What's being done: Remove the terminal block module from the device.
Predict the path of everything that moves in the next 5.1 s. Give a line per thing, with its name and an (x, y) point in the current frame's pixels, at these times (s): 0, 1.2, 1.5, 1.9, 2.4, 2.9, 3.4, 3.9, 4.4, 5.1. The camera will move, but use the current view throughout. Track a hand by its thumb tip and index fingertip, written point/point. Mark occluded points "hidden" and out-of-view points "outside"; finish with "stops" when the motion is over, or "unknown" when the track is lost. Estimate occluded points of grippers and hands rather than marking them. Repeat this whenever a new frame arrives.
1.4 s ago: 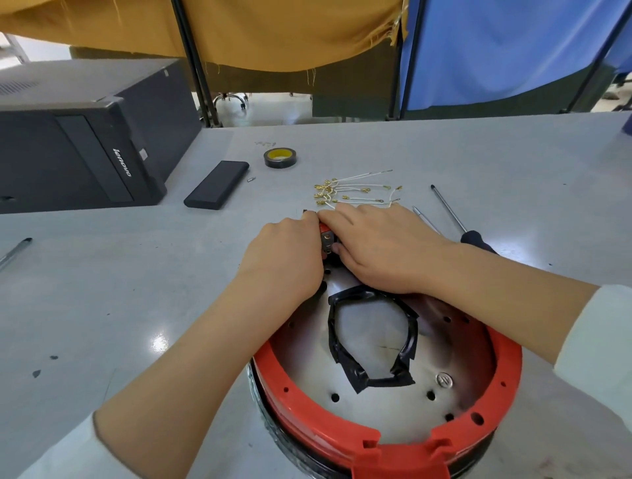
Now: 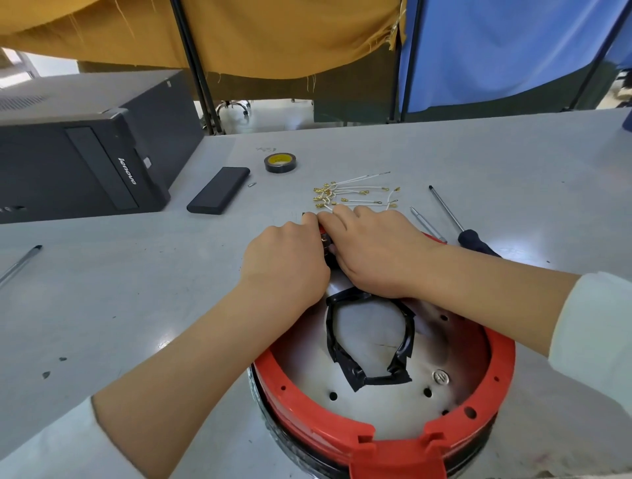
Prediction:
round red and metal cooker base: (381, 354) (384, 352) (388, 362) (390, 360) (388, 351) (391, 344) (389, 333) (382, 343) (376, 345) (376, 353)
gray terminal block module: (325, 240) hidden hidden (357, 219) (324, 213) (337, 214) stops
bunch of white wires with brass terminals: (354, 194) (354, 194) (354, 194) (354, 194) (354, 194) (331, 188) (327, 185) (341, 185) stops
left hand: (305, 245)/(307, 231) (300, 249)/(304, 227) (293, 265)/(287, 202) (301, 263)/(301, 251) (297, 256)/(299, 245) (303, 253)/(302, 243) (304, 245)/(303, 235) (305, 248)/(309, 220) (332, 235)/(329, 226) (327, 245)/(322, 233)
right hand: (333, 243)/(326, 220) (315, 221)/(312, 226) (297, 236)/(299, 238) (362, 230)/(355, 210) (331, 223)/(312, 211) (351, 201)/(360, 201) (358, 190)/(357, 196) (343, 235)/(324, 223) (346, 231)/(334, 226) (345, 245)/(332, 225)

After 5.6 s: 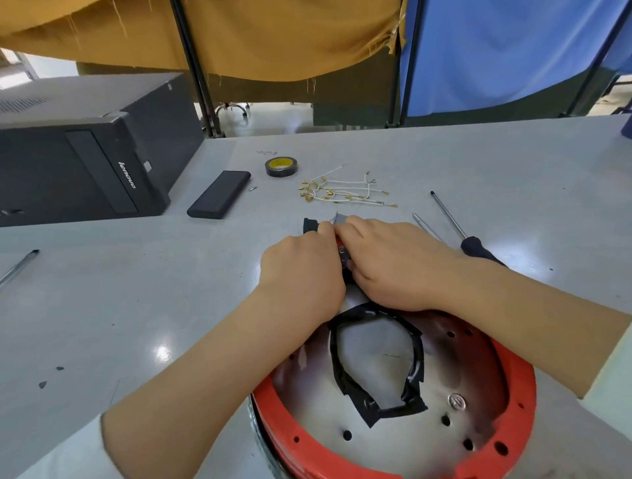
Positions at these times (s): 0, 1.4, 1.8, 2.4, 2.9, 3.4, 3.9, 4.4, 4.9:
round red and metal cooker base: (390, 367) (383, 369) (385, 370) (382, 362) (379, 360) (382, 362) (382, 360) (384, 361) (386, 358)
gray terminal block module: (344, 257) (337, 247) (338, 247) (338, 246) (335, 246) (336, 245) (335, 236) (334, 226) (352, 223)
left hand: (320, 255)/(324, 236) (313, 256)/(322, 237) (312, 252)/(318, 236) (320, 253)/(321, 235) (321, 252)/(324, 241) (317, 253)/(321, 238) (314, 246)/(320, 229) (308, 246)/(315, 222) (310, 250)/(318, 207)
right hand: (348, 255)/(337, 238) (349, 254)/(339, 226) (351, 255)/(340, 225) (348, 252)/(326, 219) (347, 249)/(329, 221) (353, 255)/(339, 222) (347, 250)/(342, 221) (341, 237)/(333, 224) (320, 224)/(334, 232)

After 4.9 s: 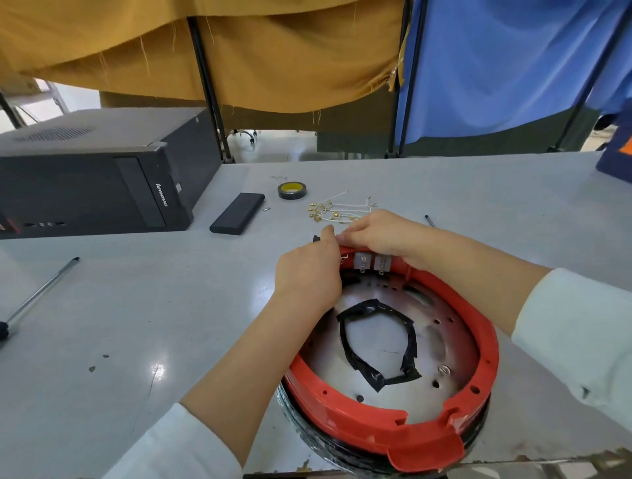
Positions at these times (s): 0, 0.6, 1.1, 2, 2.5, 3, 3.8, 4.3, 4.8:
round red and metal cooker base: (385, 356) (393, 348) (388, 354) (379, 367) (378, 367) (387, 369) (383, 371) (383, 372) (375, 369)
gray terminal block module: (356, 240) (370, 237) stops
gray terminal block module: (362, 261) (362, 261) (362, 261) (344, 268) stops
left hand: (320, 261)/(327, 225) (329, 260)/(332, 249) (328, 262)/(328, 248) (329, 262)/(332, 256) (334, 264)/(333, 255) (327, 269)/(333, 255) stops
right hand: (329, 239)/(341, 247) (376, 242)/(365, 232) (371, 242)/(354, 245) (346, 258)/(347, 251) (346, 265)/(343, 248) (346, 266)/(341, 244) (348, 267)/(347, 245) (352, 269)/(352, 250) (347, 262)/(350, 246)

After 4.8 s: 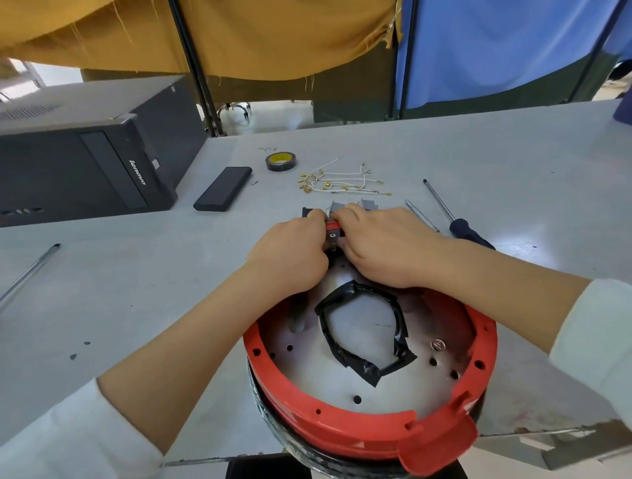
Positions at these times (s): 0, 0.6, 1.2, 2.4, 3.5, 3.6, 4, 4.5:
round red and metal cooker base: (368, 344) (371, 344) (374, 344) (376, 337) (384, 331) stops
gray terminal block module: (337, 207) (337, 207) (337, 207) (337, 207) (337, 207) (334, 207) (305, 210) (310, 209)
gray terminal block module: (333, 236) (332, 237) (334, 236) (332, 212) (355, 207) (350, 207) (346, 210) (340, 213)
small black rocker switch: (307, 212) (307, 212) (307, 212) (307, 212) (307, 212) (307, 212) (288, 216) (284, 213)
left hand: (314, 240)/(317, 225) (315, 239)/(318, 225) (310, 242)/(314, 218) (308, 233)/(316, 211) (324, 228)/(316, 179) (323, 228)/(313, 178) (322, 228)/(315, 184) (327, 226)/(315, 179)
right hand: (335, 233)/(338, 216) (335, 231)/(335, 215) (339, 238)/(341, 220) (317, 215)/(329, 228) (339, 224)/(337, 201) (329, 221)/(333, 203) (305, 221)/(309, 205) (340, 224)/(334, 195)

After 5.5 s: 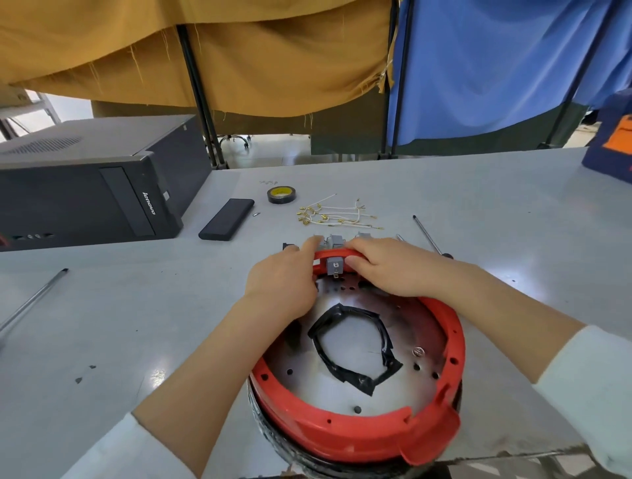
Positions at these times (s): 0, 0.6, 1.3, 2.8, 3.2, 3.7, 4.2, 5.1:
gray terminal block module: (335, 266) (324, 268) (324, 265) (326, 267) (326, 267) (325, 266) (326, 249) (323, 239)
left hand: (315, 271)/(319, 232) (313, 262)/(306, 262) (312, 260)/(303, 260) (300, 268)/(309, 254) (296, 264)/(311, 254) (306, 265)/(316, 250) (297, 263)/(306, 249) (299, 264)/(311, 208)
right hand: (344, 255)/(340, 258) (329, 261)/(338, 258) (328, 263)/(340, 255) (329, 264)/(338, 252) (327, 265)/(338, 252) (331, 263)/(340, 253) (339, 261)/(340, 251) (319, 234)/(322, 234)

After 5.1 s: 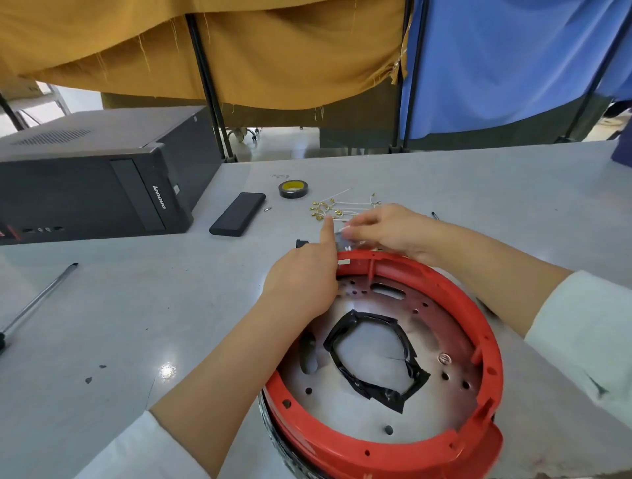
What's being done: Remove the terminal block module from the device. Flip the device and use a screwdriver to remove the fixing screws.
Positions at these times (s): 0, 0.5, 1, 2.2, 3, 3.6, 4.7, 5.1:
round red and metal cooker base: (380, 367) (381, 364) (384, 363) (348, 300) (359, 322) (371, 325) (380, 333) (401, 335)
gray terminal block module: (345, 238) (407, 237) (385, 232) hidden hidden hidden hidden (407, 233)
black and orange screwdriver: (479, 299) (479, 299) (479, 299) (479, 299) (479, 299) (479, 299) (439, 133) (418, 117)
left hand: (315, 263)/(328, 203) (325, 259)/(333, 249) (323, 260)/(331, 251) (278, 206)/(281, 177) (240, 274)/(257, 241) (279, 288)/(271, 251) (295, 265)/(316, 246) (322, 260)/(347, 255)
right hand: (336, 231)/(339, 232) (403, 241)/(393, 223) (369, 245)/(369, 227) (387, 215)/(387, 234) (447, 381)/(427, 298) (468, 243)/(458, 244) (465, 101)/(478, 103) (412, 13)/(434, 19)

